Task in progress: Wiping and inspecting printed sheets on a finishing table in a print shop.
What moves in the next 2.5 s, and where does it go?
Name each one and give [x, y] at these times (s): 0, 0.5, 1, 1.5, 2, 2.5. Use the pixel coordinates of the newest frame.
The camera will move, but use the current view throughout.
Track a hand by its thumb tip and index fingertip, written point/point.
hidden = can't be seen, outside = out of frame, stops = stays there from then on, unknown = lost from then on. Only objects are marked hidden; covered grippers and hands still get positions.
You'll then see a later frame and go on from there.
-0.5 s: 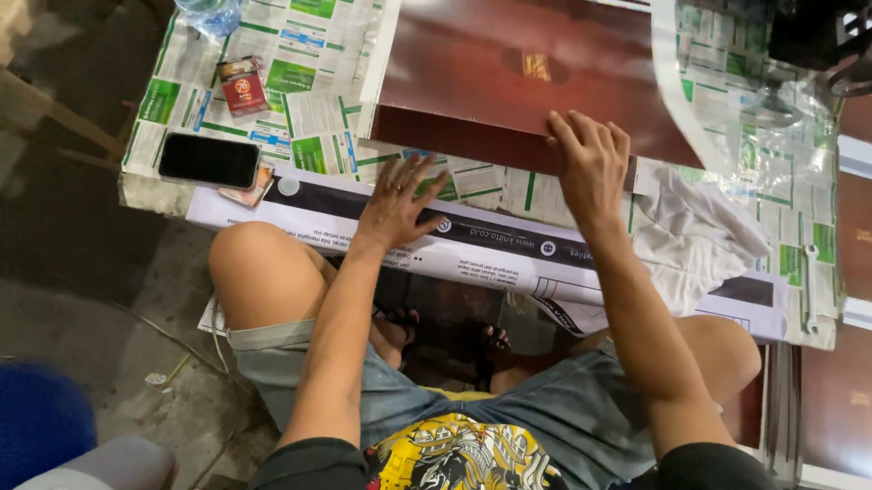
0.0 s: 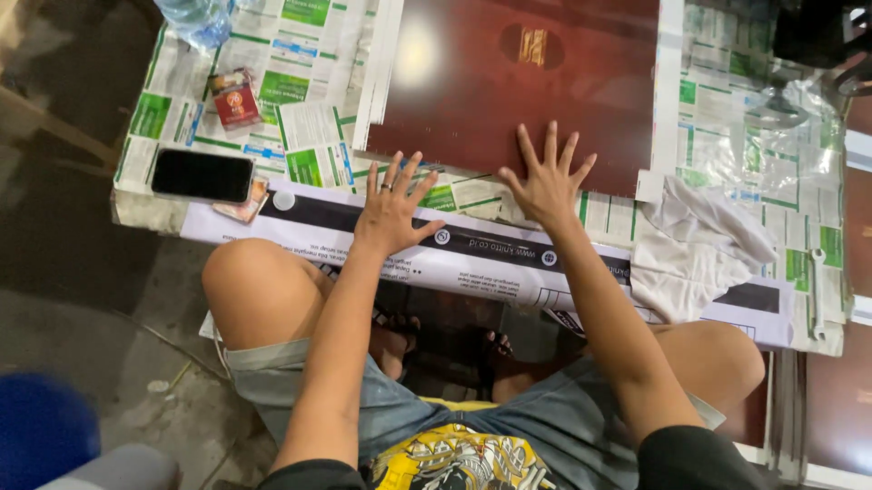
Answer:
glossy maroon printed sheet with gold logo: [529, 48] [540, 13] [538, 3] hidden hidden hidden
glossy maroon printed sheet with gold logo: hidden [518, 79] [518, 79] [532, 69] [537, 65] [540, 47]
right hand: [500, 171]/[522, 127] [507, 117]/[530, 74] [503, 95]/[533, 48] [531, 168]/[522, 134] [533, 166]/[532, 136] [513, 172]/[527, 134]

